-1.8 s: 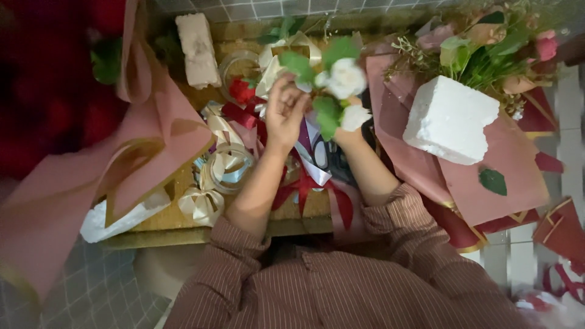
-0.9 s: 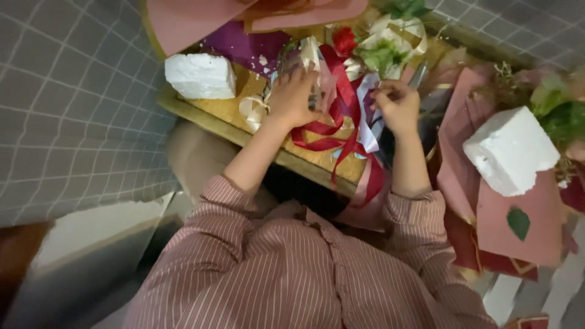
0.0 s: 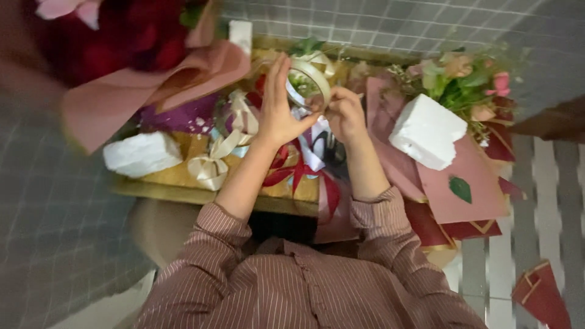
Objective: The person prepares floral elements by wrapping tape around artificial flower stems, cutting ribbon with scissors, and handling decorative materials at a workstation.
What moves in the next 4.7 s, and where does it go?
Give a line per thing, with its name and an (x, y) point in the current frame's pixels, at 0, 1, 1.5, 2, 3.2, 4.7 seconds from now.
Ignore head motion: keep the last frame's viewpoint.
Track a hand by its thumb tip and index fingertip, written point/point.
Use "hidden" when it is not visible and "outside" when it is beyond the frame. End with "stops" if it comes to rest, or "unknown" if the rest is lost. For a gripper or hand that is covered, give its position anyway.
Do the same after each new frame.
roll of clear tape: (305, 88) (313, 72) (318, 71) (324, 123) (328, 111) (330, 106)
black-handled scissors: (329, 142) (329, 142) (329, 142) (329, 142) (349, 118) (411, 143)
left hand: (320, 109)/(289, 61) (320, 105)/(300, 54) (324, 109)/(308, 52) (302, 157)/(340, 104) (337, 114)/(350, 92) (336, 106)/(350, 76)
right hand: (329, 108)/(321, 104) (333, 89)/(338, 80) (341, 82)/(340, 85) (351, 82)/(349, 82) (348, 132)/(354, 112) (422, 147)/(399, 130)

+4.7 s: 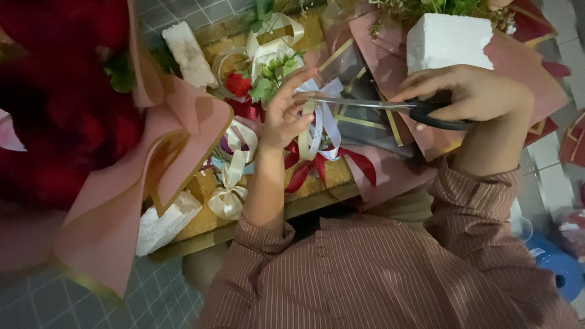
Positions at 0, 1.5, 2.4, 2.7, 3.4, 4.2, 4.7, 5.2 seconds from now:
white artificial rose sprig: (274, 73) (274, 73) (274, 73) (274, 73) (270, 60) (272, 10) (269, 19) (272, 18)
roll of clear tape: (306, 130) (292, 164) stops
black-handled scissors: (407, 107) (323, 76) (312, 47) (312, 47) hidden hidden hidden hidden
left hand: (311, 113)/(311, 74) (277, 103)/(288, 96) (277, 103)/(285, 100) (277, 93)/(292, 85) (288, 82)/(287, 101) (273, 59)/(281, 60) (271, 56)/(288, 67) (271, 60)/(280, 72)
right hand: (423, 116)/(390, 106) (319, 83)/(315, 59) (300, 86)/(286, 87) (291, 88)/(287, 82) (307, 40)/(325, 32) (297, 98)/(309, 76) (291, 55)/(306, 46) (289, 107)/(298, 87)

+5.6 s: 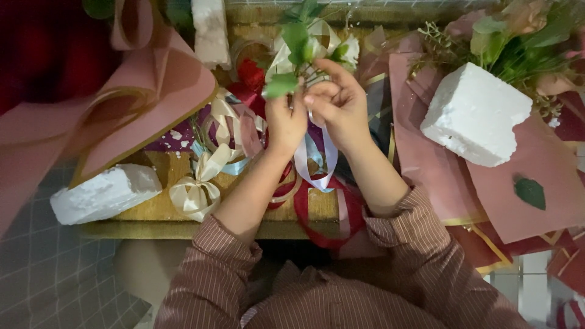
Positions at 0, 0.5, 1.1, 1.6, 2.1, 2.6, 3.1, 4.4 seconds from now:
left hand: (301, 85)/(302, 81) (291, 81)/(296, 82) (306, 86)/(307, 85) (300, 93)/(307, 99) (298, 89)/(308, 94) (301, 95)/(309, 94) (301, 87)/(310, 89) (293, 85)/(296, 104)
right hand: (306, 98)/(315, 63) (309, 94)/(307, 77) (311, 82)/(332, 83) (315, 81)/(336, 74) (312, 83)/(333, 75) (311, 82)/(333, 81) (307, 83)/(331, 80) (328, 79)/(340, 68)

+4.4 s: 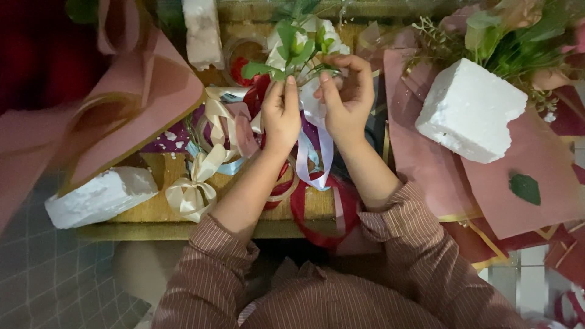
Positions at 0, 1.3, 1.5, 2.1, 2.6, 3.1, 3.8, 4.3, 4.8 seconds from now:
white artificial rose sprig: (300, 49) (305, 53) (304, 52) (305, 55) (315, 57) (315, 57) (309, 52) stops
left hand: (290, 82)/(293, 101) (294, 85)/(297, 89) (293, 84)/(297, 87) (298, 87)/(304, 88) (303, 91)/(306, 93) (302, 91)/(309, 94) (295, 86)/(299, 99) (299, 89)/(303, 100) (296, 87)/(304, 100)
right hand: (324, 75)/(336, 64) (327, 76)/(327, 72) (330, 76)/(330, 74) (310, 82)/(309, 78) (313, 81)/(314, 82) (310, 80)/(313, 76) (317, 78)/(318, 79) (309, 82)/(312, 80) (315, 80)/(312, 76)

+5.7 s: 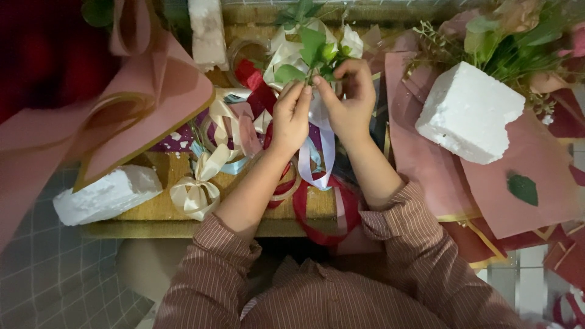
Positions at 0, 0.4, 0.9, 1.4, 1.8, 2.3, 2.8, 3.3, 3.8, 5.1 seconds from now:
white artificial rose sprig: (320, 53) (320, 55) (321, 56) (320, 54) (311, 49) (311, 47) (337, 56) (309, 63) (308, 74) (326, 72)
left hand: (307, 89)/(315, 90) (308, 90)/(315, 84) (308, 90)/(315, 94) (308, 89)/(314, 101) (302, 87)/(312, 85) (300, 84)/(299, 73) (312, 89)/(317, 76) (285, 83)/(291, 90) (288, 87)/(298, 98) (303, 76)/(307, 101)
right hand: (317, 76)/(332, 76) (317, 81)/(315, 77) (316, 83)/(314, 80) (322, 82)/(314, 74) (308, 90)/(308, 80) (310, 88)/(314, 84) (349, 74)/(349, 74) (379, 73)/(369, 74) (354, 71)/(351, 65) (334, 98)/(338, 77)

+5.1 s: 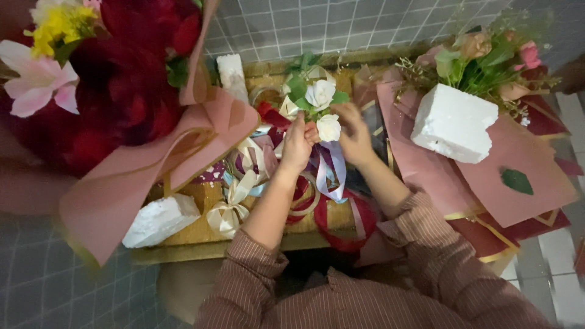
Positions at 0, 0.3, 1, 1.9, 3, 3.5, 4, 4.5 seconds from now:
white artificial rose sprig: (319, 105) (335, 114) (327, 118) (328, 122) (297, 114) (290, 107) (277, 89) (280, 79)
green leaf sprig: hidden hidden hidden hidden (316, 112) (318, 103) (319, 109) (336, 68)
left hand: (300, 110)/(306, 131) (318, 117)/(328, 124) (315, 124)/(321, 126) (310, 119)/(319, 123) (301, 126)/(296, 118) (301, 113)/(301, 107) (298, 112)/(296, 111) (280, 102)/(277, 94)
right hand: (329, 126)/(330, 108) (319, 128)/(316, 119) (314, 121)/(313, 111) (316, 111)/(317, 100) (315, 120)/(315, 109) (312, 118)/(310, 119) (307, 119)/(307, 119) (329, 96)/(324, 102)

